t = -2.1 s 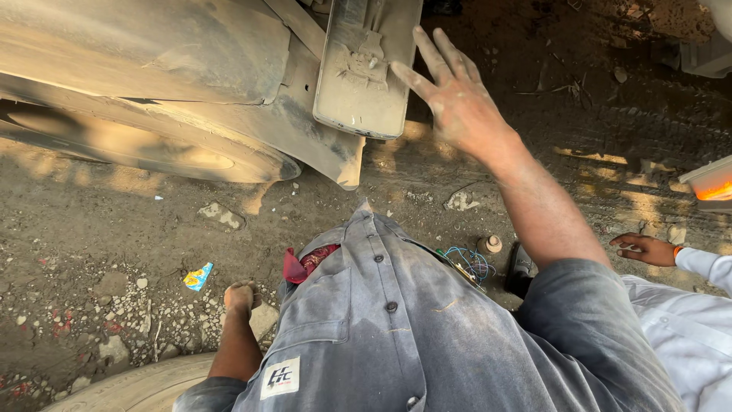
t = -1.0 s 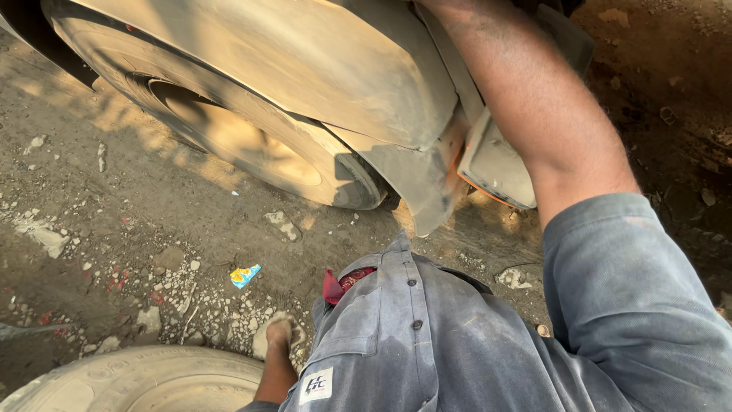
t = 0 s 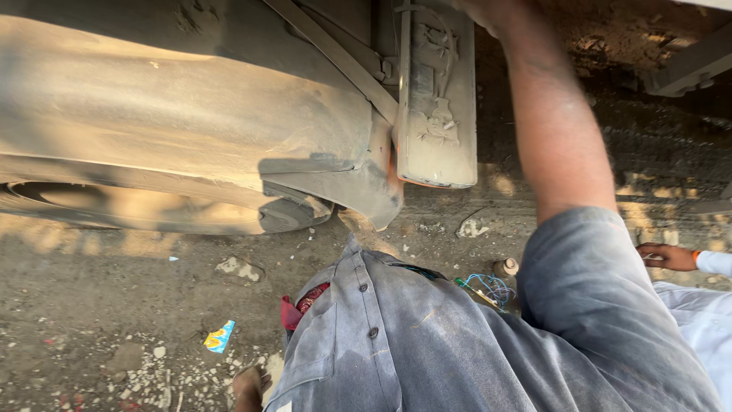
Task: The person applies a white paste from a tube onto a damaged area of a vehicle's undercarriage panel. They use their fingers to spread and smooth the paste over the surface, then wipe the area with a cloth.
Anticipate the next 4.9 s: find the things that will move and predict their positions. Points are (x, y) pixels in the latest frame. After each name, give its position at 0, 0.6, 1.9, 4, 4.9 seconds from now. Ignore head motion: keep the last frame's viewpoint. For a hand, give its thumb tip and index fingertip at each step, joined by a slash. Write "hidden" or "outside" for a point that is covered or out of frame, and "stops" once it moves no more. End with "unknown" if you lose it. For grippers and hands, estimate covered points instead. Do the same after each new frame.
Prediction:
left hand: (261, 353)/(264, 351) (277, 305)/(278, 305) (297, 340)/(296, 339) (282, 340)/(282, 338) (297, 340)/(297, 337)

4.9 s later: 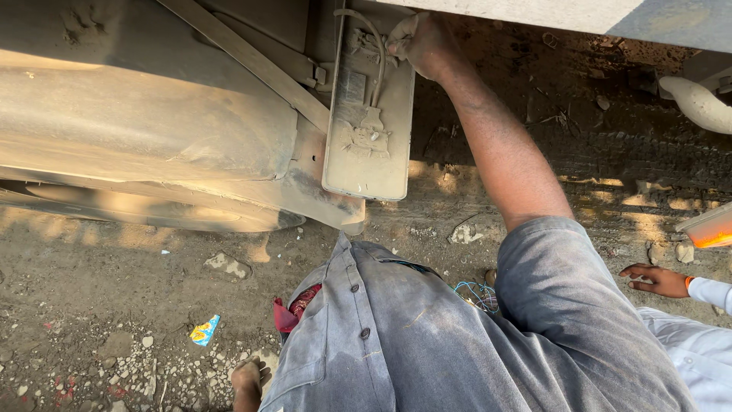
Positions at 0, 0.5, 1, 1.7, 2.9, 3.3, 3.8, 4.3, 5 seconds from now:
left hand: (258, 350)/(260, 347) (252, 333)/(255, 332) (249, 332)/(252, 332) (263, 349)/(265, 347) (250, 337)/(252, 335) (251, 331)/(253, 329) (246, 336)/(249, 333) (247, 343)/(249, 339) (239, 338)/(240, 336)
right hand: (390, 45)/(392, 46) (392, 46)/(391, 51) (393, 43)/(394, 45) (376, 18)/(369, 14) (390, 84)/(378, 45) (386, 86)/(374, 47) (393, 70)/(388, 36) (399, 91)/(394, 54) (390, 89)/(391, 69)

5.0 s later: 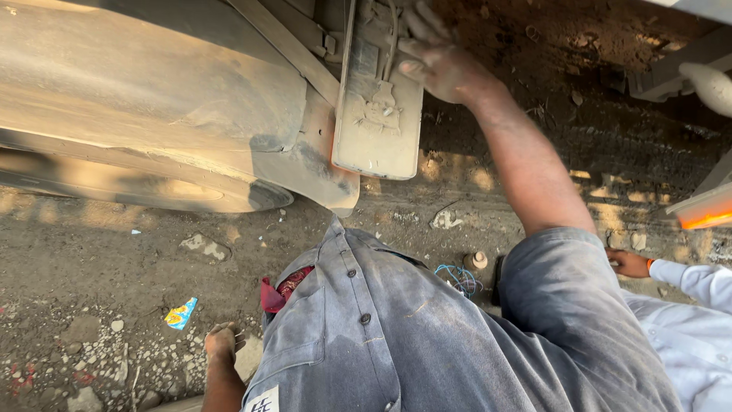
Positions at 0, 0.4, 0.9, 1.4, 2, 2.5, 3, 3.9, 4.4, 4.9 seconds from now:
yellow and blue foil glue packet: hidden hidden hidden hidden hidden hidden hidden hidden (349, 274) (293, 248)
left hand: (235, 317)/(236, 315) (224, 309)/(225, 307) (126, 239)/(128, 223) outside (131, 294)/(176, 245) (247, 240)/(262, 229) (121, 230)/(156, 219) (178, 284)/(181, 288) (204, 264)/(204, 254) (282, 250)/(286, 235)
right hand: (404, 65)/(403, 45) (386, 154)/(397, 105) (42, 322)/outside (93, 253)/(95, 270) (273, 253)/(276, 226) (300, 220)/(273, 206) (300, 257)/(301, 239) (328, 331)/(328, 323) (349, 283)/(348, 269) (321, 242)/(315, 225)

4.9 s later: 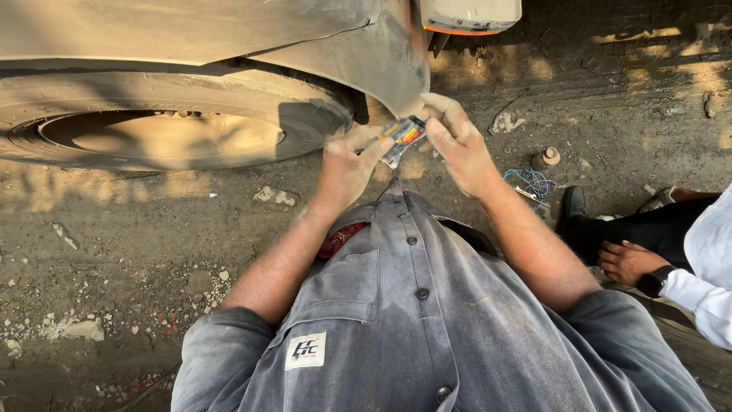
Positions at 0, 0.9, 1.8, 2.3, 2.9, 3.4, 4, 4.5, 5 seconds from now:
yellow and blue foil glue packet: (400, 138) (411, 139) (394, 150) (383, 157) (382, 154) (372, 153) (386, 145) (391, 179) (397, 161)
left hand: (391, 142)/(390, 127) (381, 140)/(396, 115) (401, 140)/(392, 129) (393, 134)/(391, 139) (382, 120)/(381, 126) (355, 110)/(361, 116) (372, 98)/(367, 99) (391, 115)/(383, 116) (393, 129)/(382, 127)
right hand: (431, 123)/(418, 110) (448, 125)/(438, 105) (406, 150)/(405, 146) (407, 155)/(418, 147) (402, 161)/(394, 144) (401, 176)/(392, 160) (405, 148)/(402, 143) (388, 175)/(386, 172) (411, 141)/(409, 139)

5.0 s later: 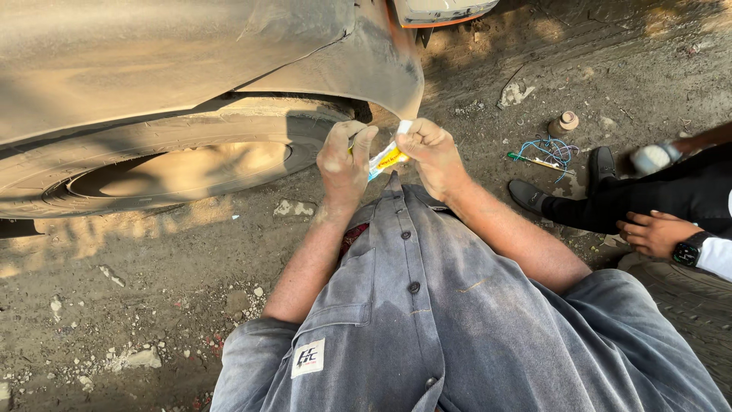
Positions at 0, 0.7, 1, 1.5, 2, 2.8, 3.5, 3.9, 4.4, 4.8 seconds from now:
yellow and blue foil glue packet: (387, 158) (390, 174) (385, 176) (397, 165) (408, 154) (462, 103) (476, 62) (513, 62) (491, 84) (495, 65)
small white glue tube: (403, 128) (392, 131) (391, 140) (398, 108) (390, 117) (463, 94) (470, 71) (482, 61) (477, 61) (486, 59)
left hand: (376, 128)/(365, 128) (383, 136)/(381, 128) (387, 141)/(386, 142) (390, 122)/(393, 122) (384, 130)/(384, 129) (455, 91)/(455, 83) (468, 60)/(465, 49) (480, 48)/(474, 39) (476, 61)/(479, 45) (482, 50)/(471, 53)
right hand: (399, 136)/(396, 134) (396, 145)/(395, 125) (401, 141)/(403, 119) (390, 154)/(388, 120) (403, 148)/(394, 126) (460, 107)/(447, 101) (473, 83)/(465, 75) (485, 73)/(481, 62) (485, 76)/(476, 70) (490, 69)/(483, 62)

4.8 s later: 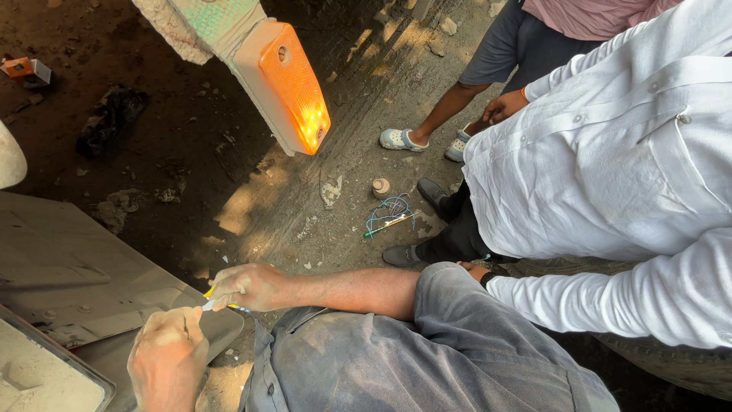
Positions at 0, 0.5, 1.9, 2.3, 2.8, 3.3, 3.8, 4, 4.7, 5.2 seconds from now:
yellow and blue foil glue packet: (223, 298) (232, 279) (273, 242) (213, 234) (48, 301) (73, 267) (78, 269) (95, 250) (131, 158) (170, 192)
small white glue tube: (208, 306) (188, 317) hidden outside outside outside outside outside (0, 399) (6, 389)
left hand: (193, 311)/(189, 315) (178, 317)/(184, 326) outside outside outside outside/(0, 395) outside/(1, 392) outside/(1, 392) outside/(5, 383) (5, 409)/(11, 374)
right hand: (219, 308)/(211, 303) (216, 299)/(208, 301) (261, 238)/(254, 235) (207, 243)/(197, 235) (63, 279)/(23, 313) (87, 256)/(45, 286) (87, 254)/(56, 282) (102, 242)/(75, 270) (150, 229)/(126, 253) (147, 259)/(115, 265)

